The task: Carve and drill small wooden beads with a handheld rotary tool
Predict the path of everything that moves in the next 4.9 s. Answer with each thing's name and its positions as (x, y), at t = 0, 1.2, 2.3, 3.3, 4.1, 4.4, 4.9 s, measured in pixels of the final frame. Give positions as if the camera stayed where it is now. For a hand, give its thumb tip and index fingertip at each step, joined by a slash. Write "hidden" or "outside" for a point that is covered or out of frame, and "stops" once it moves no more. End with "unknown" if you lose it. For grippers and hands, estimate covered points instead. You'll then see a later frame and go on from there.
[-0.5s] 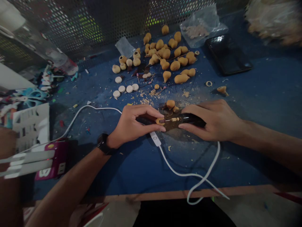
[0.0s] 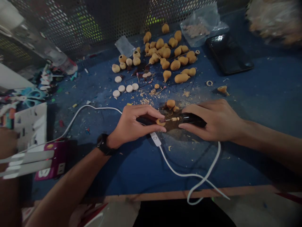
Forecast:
black handheld rotary tool: (191, 118) (190, 120) (190, 121) (194, 111) (192, 116) stops
left hand: (168, 133)/(164, 122) (169, 133)/(166, 123) (169, 131)/(166, 122) (166, 125)/(165, 116) (168, 129)/(165, 115) (168, 129)/(164, 117) (168, 128)/(165, 118)
right hand: (180, 123)/(182, 116) (179, 126)/(181, 119) (179, 127)/(181, 119) (183, 117)/(185, 111) (181, 122)/(182, 115) stops

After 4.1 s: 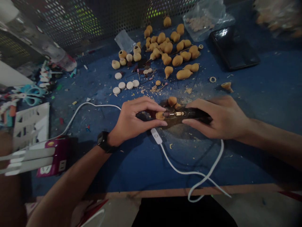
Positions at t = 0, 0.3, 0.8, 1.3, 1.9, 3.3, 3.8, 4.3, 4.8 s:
black handheld rotary tool: (194, 113) (193, 115) (193, 115) (193, 116) (193, 115) (193, 115) (193, 115) (202, 103) (200, 105)
left hand: (169, 126)/(166, 113) (169, 126)/(165, 114) (169, 126)/(167, 115) (169, 126)/(165, 115) (169, 127)/(167, 115) (169, 129)/(167, 115) (169, 128)/(165, 116) (168, 120)/(166, 109) (163, 116)/(164, 109)
right hand: (183, 119)/(183, 113) (182, 121)/(183, 114) (182, 121)/(183, 113) (181, 122)/(182, 114) (182, 122)/(183, 114) (182, 121)/(182, 114) (181, 123)/(181, 115) (186, 110)/(193, 109) (186, 112)/(192, 112)

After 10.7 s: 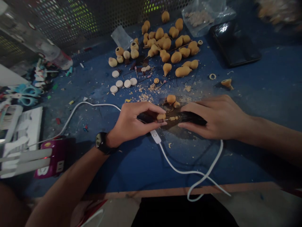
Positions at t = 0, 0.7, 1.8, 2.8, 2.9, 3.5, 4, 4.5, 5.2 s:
black handheld rotary tool: (190, 117) (196, 108) (192, 114) (192, 114) stops
right hand: (180, 123)/(181, 115) (183, 114)/(185, 108) (181, 120)/(181, 113) (181, 121)/(181, 114) stops

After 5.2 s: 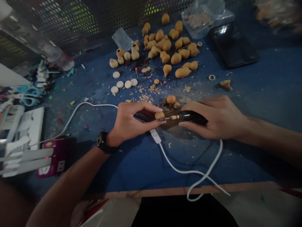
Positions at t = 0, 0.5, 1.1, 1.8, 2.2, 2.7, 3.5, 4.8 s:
black handheld rotary tool: (191, 116) (191, 116) (190, 117) (189, 118) (190, 118) (196, 109) stops
left hand: (165, 121)/(163, 115) (165, 121)/(162, 114) (165, 122)/(163, 116) (166, 125)/(165, 118) (167, 125)/(165, 119) (167, 125)/(163, 117) (166, 123)/(158, 114) (167, 124)/(151, 114)
right hand: (180, 122)/(180, 114) (180, 121)/(180, 115) (180, 123)/(180, 116) (180, 124)/(181, 118) (180, 124)/(181, 117) (184, 116)/(185, 109) (183, 116)/(184, 110) (183, 117)/(184, 112)

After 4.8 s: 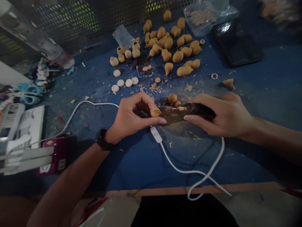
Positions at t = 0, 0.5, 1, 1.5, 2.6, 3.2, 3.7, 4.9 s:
black handheld rotary tool: (197, 110) (197, 109) (198, 108) (197, 110) (194, 114) (194, 115) (195, 114) (193, 116)
small tan gourd-shaped bead piece: (155, 112) (155, 114) (154, 88) (150, 97) (161, 111) (161, 112) stops
left hand: (168, 123)/(152, 113) (165, 122)/(154, 115) (152, 101)/(152, 92) (153, 92)/(146, 102) (162, 102)/(158, 112) (163, 104)/(158, 114) (163, 104)/(158, 116) (162, 105)/(160, 116)
right hand: (185, 116)/(185, 111) (185, 115)/(187, 110) (184, 115)/(187, 109) (184, 116)/(186, 110) (181, 121)/(183, 112) (182, 122)/(183, 112) (182, 121)/(182, 113) (181, 123)/(182, 113)

